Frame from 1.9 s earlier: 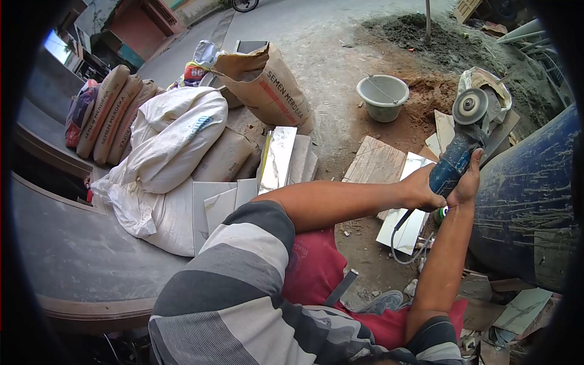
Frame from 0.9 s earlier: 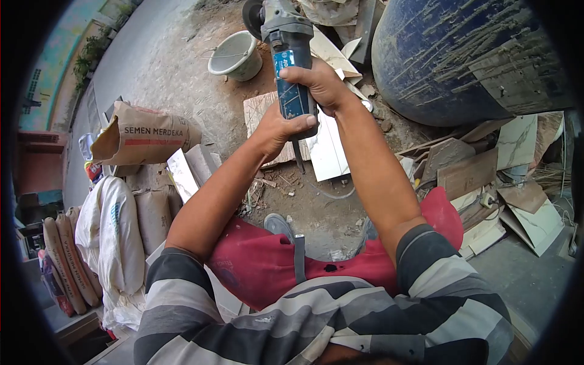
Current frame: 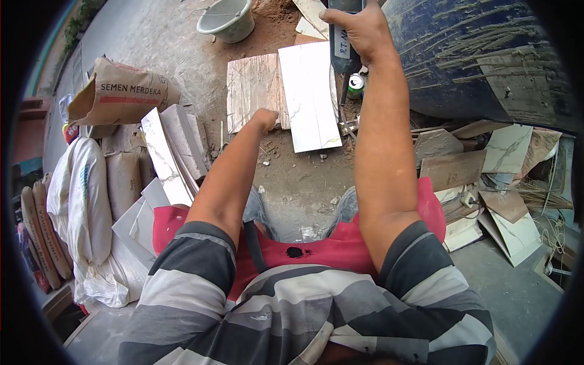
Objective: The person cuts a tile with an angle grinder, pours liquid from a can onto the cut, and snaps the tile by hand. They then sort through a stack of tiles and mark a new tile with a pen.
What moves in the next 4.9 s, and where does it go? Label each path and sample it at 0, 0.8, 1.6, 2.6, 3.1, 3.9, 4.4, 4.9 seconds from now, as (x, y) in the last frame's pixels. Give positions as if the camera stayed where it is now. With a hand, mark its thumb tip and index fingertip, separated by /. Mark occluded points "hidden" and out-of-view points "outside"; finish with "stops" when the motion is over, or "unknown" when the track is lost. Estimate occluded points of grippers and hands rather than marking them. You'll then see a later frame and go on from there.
blue and grey angle grinder: (345, 23) (304, 58) (277, 77) (289, 68) (295, 60) stops
white marble tile with a curved edge: (309, 97) (309, 97) (309, 97) (321, 91) (321, 97) stops
left hand: (279, 110)/(275, 122) (293, 144)/(292, 145) (286, 86)/(286, 88) (307, 143)/(310, 149) (300, 135)/(305, 142) (312, 130)/(313, 132) stops
right hand: outside/(330, 4) (299, 83)/(322, 68) (289, 106)/(300, 95) (291, 95)/(307, 81) (296, 84)/(311, 73) (294, 84)/(308, 73) stops

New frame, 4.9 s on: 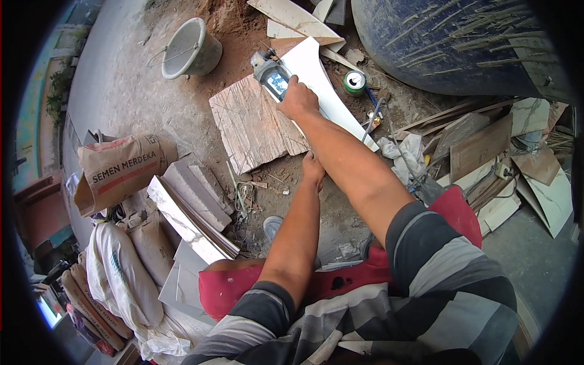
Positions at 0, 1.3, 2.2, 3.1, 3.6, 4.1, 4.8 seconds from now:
right hand: (282, 105)/(297, 84) (280, 106)/(297, 84) (280, 106)/(296, 85) (280, 107)/(297, 86) (281, 109)/(297, 88) (282, 112)/(299, 90) (287, 117)/(303, 95)

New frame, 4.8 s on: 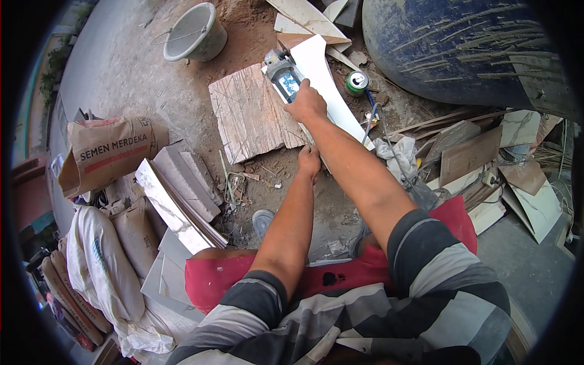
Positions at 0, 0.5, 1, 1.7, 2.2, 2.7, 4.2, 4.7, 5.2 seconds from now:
blue and grey angle grinder: (285, 78) (288, 81) (290, 83) (294, 89) (297, 93) (299, 97) (314, 116) (316, 120) (320, 125)
right hand: (290, 109)/(307, 89) (292, 112)/(309, 92) (293, 114)/(311, 95) (297, 121)/(316, 102) (300, 125)/(319, 106) (303, 129)/(321, 110) (317, 149)/(334, 129) (318, 151)/(337, 134) (323, 157)/(340, 139)

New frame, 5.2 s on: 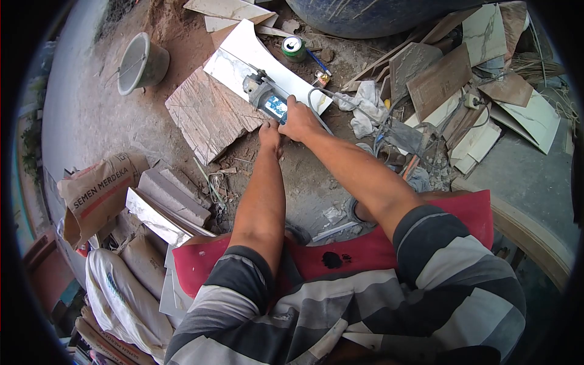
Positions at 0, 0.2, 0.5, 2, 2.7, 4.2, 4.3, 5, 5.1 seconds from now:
blue and grey angle grinder: (268, 99) (271, 100) (274, 103) (293, 119) (302, 125) (322, 139) (323, 141) (301, 101) (287, 95)
white marble tile with a curved edge: (266, 75) (266, 75) (266, 75) (266, 79) (266, 80) (267, 80) (267, 81) (250, 82) (243, 85)
left hand: (274, 119)/(279, 120) (275, 117)/(280, 119) (275, 118)/(280, 118) (272, 120)/(278, 117) (273, 114)/(275, 117) (273, 115)/(275, 116) (273, 115)/(275, 117) (249, 122)/(255, 125) (245, 124)/(252, 125)
right hand: (282, 127)/(293, 105) (284, 129)/(295, 107) (289, 133)/(299, 110) (308, 148)/(317, 126) (315, 155)/(325, 130) (336, 169)/(344, 148) (337, 170)/(346, 149) (315, 135)/(325, 109) (302, 128)/(312, 102)

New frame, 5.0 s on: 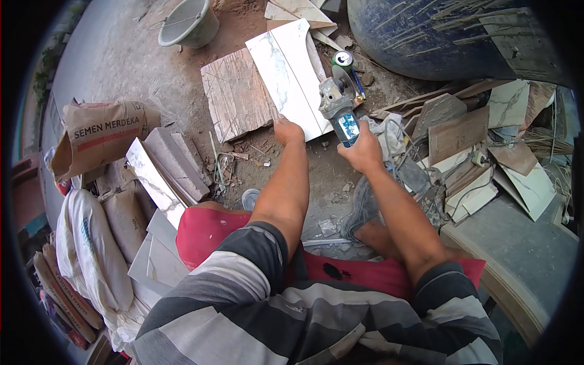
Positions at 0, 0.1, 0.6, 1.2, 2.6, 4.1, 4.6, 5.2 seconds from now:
blue and grey angle grinder: (339, 112) (329, 102) (286, 68) (233, 51) stops
white marble tile with a curved edge: (292, 78) (285, 79) (268, 78) (279, 69) stops
left hand: (279, 115)/(282, 120) (275, 116)/(280, 119) (271, 110)/(269, 120) (284, 122)/(285, 128) stops
right hand: (342, 147)/(358, 127) (333, 137)/(348, 117) (295, 100)/(309, 78) (245, 76)/(257, 56) (239, 74)/(251, 56) (238, 73)/(250, 55) unknown

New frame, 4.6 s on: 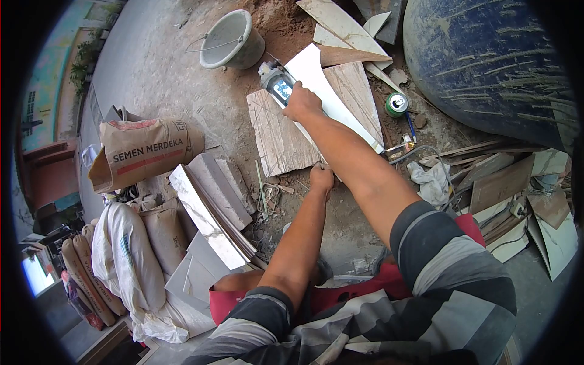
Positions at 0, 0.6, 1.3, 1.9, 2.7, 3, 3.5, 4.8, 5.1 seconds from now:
blue and grey angle grinder: (278, 84) (280, 86) (283, 90) (285, 91) (288, 96) (290, 98) (292, 102) (302, 112) (305, 116)

